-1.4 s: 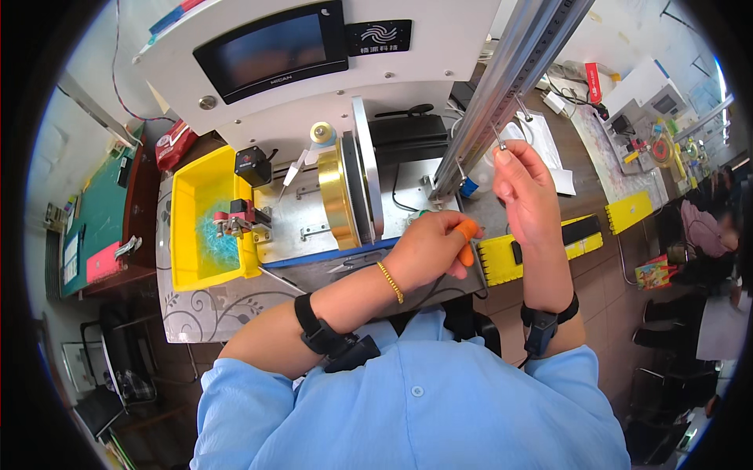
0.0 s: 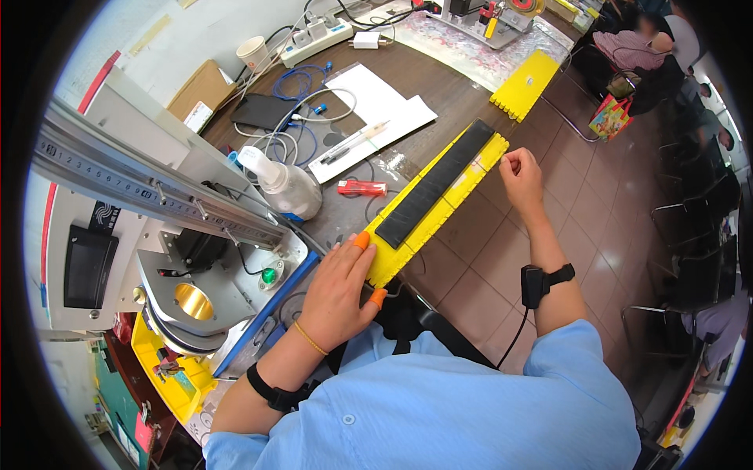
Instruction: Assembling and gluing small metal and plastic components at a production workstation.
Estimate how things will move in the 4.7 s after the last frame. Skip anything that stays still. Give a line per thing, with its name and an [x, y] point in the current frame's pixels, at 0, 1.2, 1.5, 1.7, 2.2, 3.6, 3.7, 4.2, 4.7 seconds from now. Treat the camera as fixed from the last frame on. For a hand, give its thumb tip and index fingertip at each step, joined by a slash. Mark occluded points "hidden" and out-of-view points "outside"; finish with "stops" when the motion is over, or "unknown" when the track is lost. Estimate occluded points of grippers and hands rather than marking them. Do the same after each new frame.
thin clear thread: [438, 200] [447, 202] [483, 266] [484, 288] hidden [274, 250] [270, 227] hidden hidden
left hand: [378, 295]/[373, 246] [387, 287]/[394, 232] [389, 283]/[394, 232] [390, 280]/[393, 230] [316, 268]/[378, 225] [295, 291]/[322, 302] [292, 320]/[314, 328] [202, 318]/[211, 291] [207, 305]/[210, 291]
right hand: [503, 159]/[508, 162] [517, 154]/[513, 157] [565, 275]/[569, 273] [569, 298]/[574, 299] [378, 357]/[386, 346] [265, 240]/[268, 237] [278, 230]/[281, 226] [256, 252]/[249, 240] [244, 243]/[238, 246]

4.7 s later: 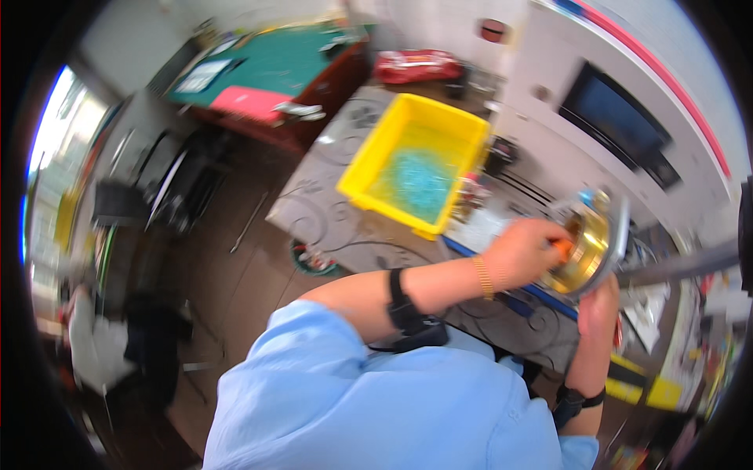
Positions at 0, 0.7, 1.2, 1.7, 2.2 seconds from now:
thin clear thread: hidden hidden [488, 228] [528, 252] [530, 221]
left hand: [562, 250]/[565, 245] [443, 218]/[449, 217] [467, 253]/[473, 250] [506, 281]/[522, 266] [521, 224]/[530, 230]
right hand: [598, 267]/[590, 257] [487, 248]/[497, 238] [501, 212]/[513, 214] [562, 193]/[572, 179] [547, 201]/[552, 191]

